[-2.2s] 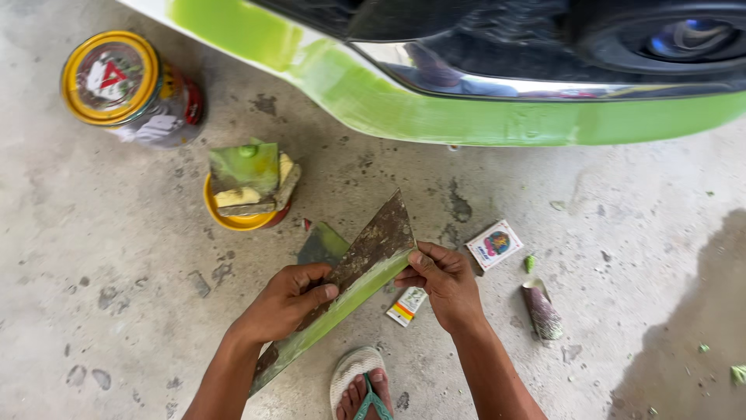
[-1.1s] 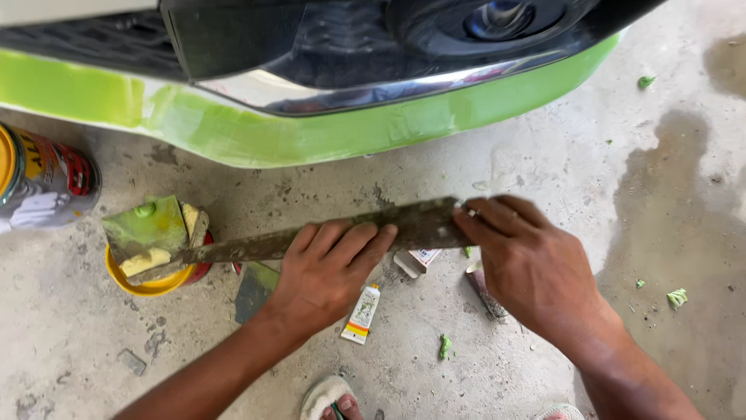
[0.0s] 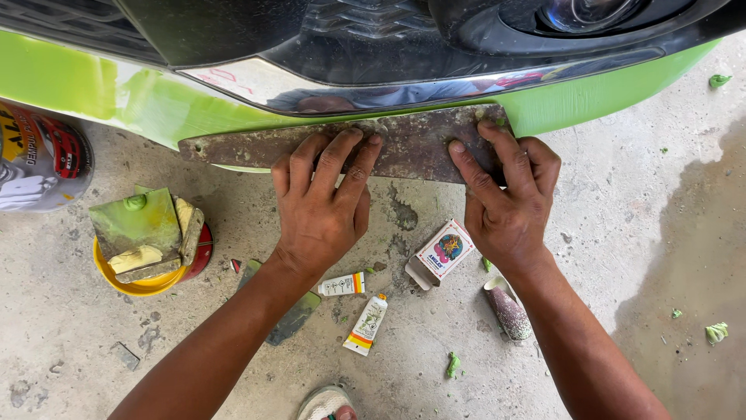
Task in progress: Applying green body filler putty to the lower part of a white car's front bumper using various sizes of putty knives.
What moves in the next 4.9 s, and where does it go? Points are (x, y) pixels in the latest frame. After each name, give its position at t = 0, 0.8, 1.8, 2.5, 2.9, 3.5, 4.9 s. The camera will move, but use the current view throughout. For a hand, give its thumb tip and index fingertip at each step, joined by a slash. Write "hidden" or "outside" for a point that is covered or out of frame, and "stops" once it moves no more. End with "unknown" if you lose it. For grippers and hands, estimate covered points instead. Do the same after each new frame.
long tapered rusty metal blade: (367, 146) (377, 193) (367, 152) (368, 142) stops
left hand: (359, 180)/(379, 147) (406, 224)/(394, 170) (380, 191)/(378, 159) (379, 176)/(376, 148) (377, 174)/(377, 146) (379, 172)/(379, 144) (379, 174)/(367, 135)
right hand: (486, 170)/(454, 153) (502, 217)/(462, 203) (487, 174)/(453, 156) (493, 167)/(453, 144) (490, 162)/(452, 142) (498, 169)/(452, 140) (503, 163)/(456, 136)

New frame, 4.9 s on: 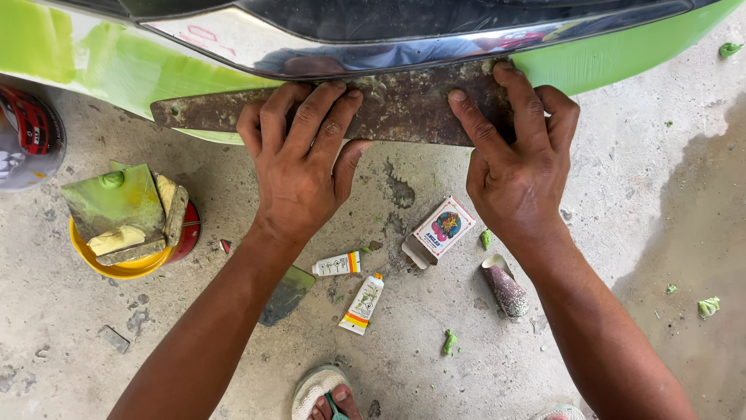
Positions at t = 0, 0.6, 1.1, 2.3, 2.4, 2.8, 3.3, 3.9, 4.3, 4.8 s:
long tapered rusty metal blade: (359, 108) (363, 121) (371, 141) (359, 110) (360, 109) (361, 109) (359, 108) (362, 113) (369, 126) (375, 142)
left hand: (373, 145)/(358, 101) (374, 158)/(363, 118) (381, 179)/(369, 141) (370, 149)/(356, 109) (371, 149)/(357, 107) (371, 147)/(358, 104) (370, 144)/(359, 102) (373, 149)/(360, 105) (378, 162)/(365, 122) (383, 173)/(370, 142)
right hand: (507, 133)/(456, 102) (506, 143)/(457, 118) (499, 158)/(459, 141) (491, 129)/(455, 107) (494, 128)/(456, 108) (501, 129)/(457, 108) (499, 128)/(457, 106) (498, 131)/(461, 109) (498, 144)/(461, 123) (488, 151)/(462, 141)

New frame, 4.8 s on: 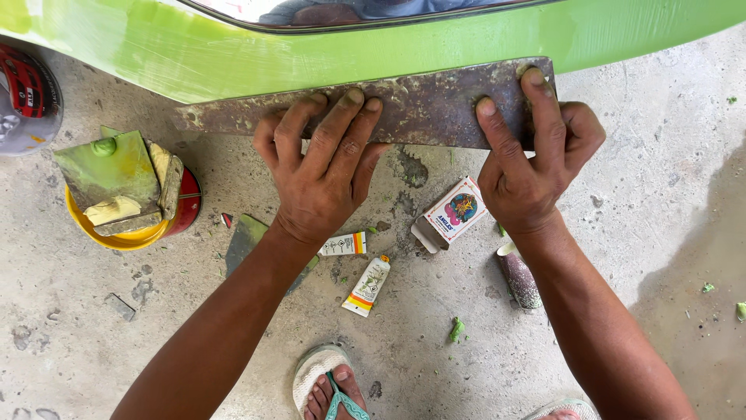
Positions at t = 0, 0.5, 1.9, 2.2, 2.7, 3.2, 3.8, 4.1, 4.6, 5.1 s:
long tapered rusty metal blade: (382, 111) (388, 124) (361, 79) (363, 73) (357, 68) (359, 67) (362, 67) (358, 66) stops
left hand: (390, 148)/(376, 111) (392, 149)/(384, 127) (337, 121)/(362, 83) (341, 112)/(362, 76) (339, 109)/(363, 71) stops
right hand: (516, 126)/(485, 112) (504, 130)/(479, 123) (529, 106)/(463, 81) (522, 100)/(463, 72) (524, 95)/(466, 68) (523, 92)/(466, 66) (525, 91)/(470, 65) (531, 91)/(469, 65) (541, 100)/(478, 60) (541, 114)/(489, 57)

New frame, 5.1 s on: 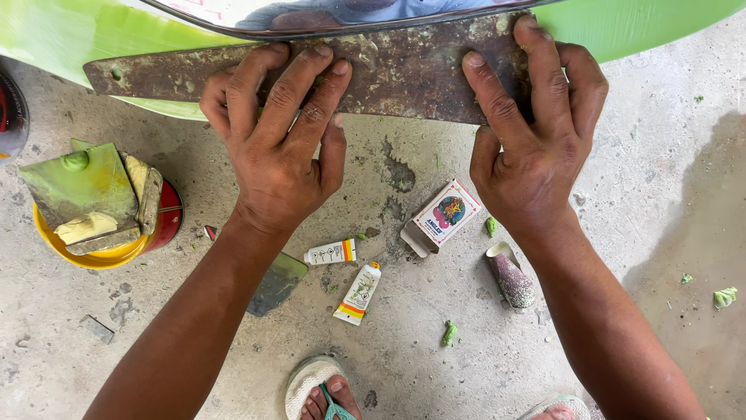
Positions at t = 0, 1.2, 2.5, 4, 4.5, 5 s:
long tapered rusty metal blade: (336, 73) (340, 75) (354, 109) (358, 188) (325, 237) (337, 154)
left hand: (325, 115)/(347, 75) (331, 116)/(347, 75) (341, 146)/(356, 114) (353, 217)/(367, 195) (332, 254)/(342, 232) (323, 181)/(361, 166)
right hand: (524, 119)/(472, 64) (525, 99)/(470, 61) (520, 136)/(469, 100) (467, 199)/(447, 179) (412, 253)/(409, 222) (551, 172)/(478, 143)

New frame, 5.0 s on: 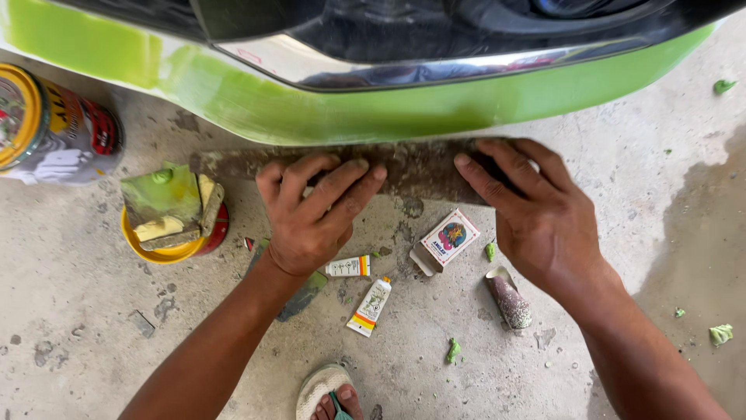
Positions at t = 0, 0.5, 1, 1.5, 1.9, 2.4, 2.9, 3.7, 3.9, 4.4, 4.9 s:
long tapered rusty metal blade: (367, 169) (369, 126) (371, 121) (369, 117) (370, 118) (369, 117) (368, 118) (371, 125) (374, 129) (378, 140) (383, 150)
left hand: (358, 184)/(383, 176) (351, 141)/(369, 127) (353, 149)/(373, 120) (351, 146)/(374, 118) (351, 146)/(373, 118) (352, 147)/(373, 116) (355, 149)/(372, 116) (354, 152)/(375, 122) (357, 159)/(375, 127) (362, 168)/(381, 138) (364, 176)/(384, 148)
right hand: (516, 188)/(462, 166) (484, 158)/(440, 137) (488, 145)/(442, 130) (489, 145)/(444, 126) (488, 145)/(444, 125) (491, 150)/(446, 121) (493, 149)/(454, 118) (497, 160)/(457, 126) (497, 163)/(457, 129) (499, 174)/(460, 143) (500, 181)/(462, 153)

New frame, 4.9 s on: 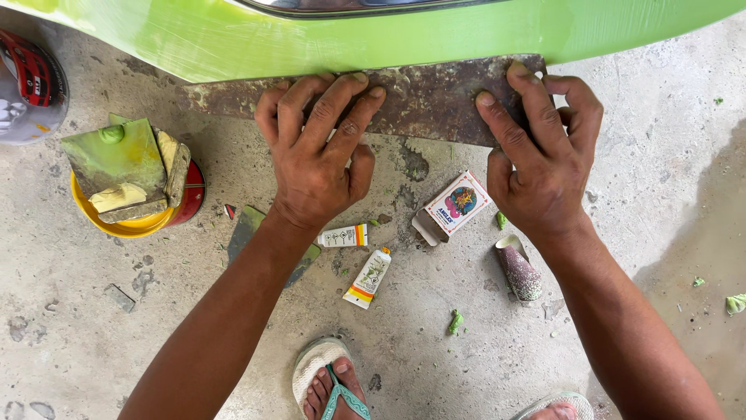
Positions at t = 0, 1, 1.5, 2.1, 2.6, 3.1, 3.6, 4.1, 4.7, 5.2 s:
long tapered rusty metal blade: (380, 102) (200, 319) (43, 377) outside outside (109, 361) outside outside outside outside
wide putty knife with green putty blobs: (114, 169) (114, 169) (114, 169) (125, 169) (188, 298) (120, 329) (133, 285) (10, 354) (10, 380) outside
left hand: (355, 138)/(381, 99) (204, 333)/(212, 304) unknown
right hand: (529, 144)/(484, 106) (293, 283)/(261, 284) (100, 222)/(153, 169) (194, 206)/(186, 196) (215, 299)/(233, 286) (138, 327)/(170, 305) (152, 286)/(162, 206) (39, 347)/outside (64, 362)/outside outside

